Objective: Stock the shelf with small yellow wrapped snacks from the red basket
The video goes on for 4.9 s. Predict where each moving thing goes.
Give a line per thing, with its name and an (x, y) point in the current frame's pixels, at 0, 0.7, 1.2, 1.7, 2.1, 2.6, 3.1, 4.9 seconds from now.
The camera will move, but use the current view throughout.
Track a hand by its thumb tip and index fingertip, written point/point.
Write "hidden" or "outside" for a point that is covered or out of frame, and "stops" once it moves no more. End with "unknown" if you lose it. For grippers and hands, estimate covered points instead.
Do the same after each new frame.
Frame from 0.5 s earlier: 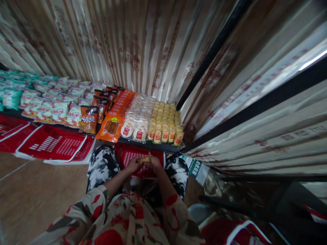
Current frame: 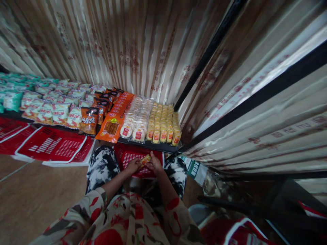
small yellow wrapped snack: (146, 160) (149, 160) (156, 154) (168, 147) (171, 142) (170, 138) stops
left hand: (143, 161)/(143, 162) (146, 163)/(148, 163) (152, 159)/(155, 157) (162, 151)/(165, 149) (167, 147)/(169, 146) (167, 145)/(168, 146) (169, 143)/(169, 144) unknown
right hand: (151, 152)/(147, 157) (150, 155)/(151, 156) (157, 154)/(159, 150) unknown

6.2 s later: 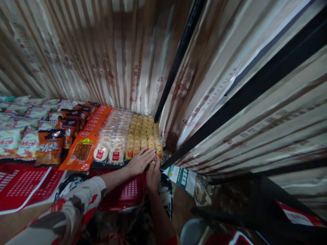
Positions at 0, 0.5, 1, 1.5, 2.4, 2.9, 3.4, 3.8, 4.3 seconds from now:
right hand: (153, 162)/(155, 154) (156, 148)/(163, 144) (159, 144)/(162, 141) (159, 136)/(161, 134) (159, 136)/(160, 134) (156, 132)/(160, 129) (148, 131)/(151, 126) (147, 130)/(151, 126) (141, 131)/(144, 126)

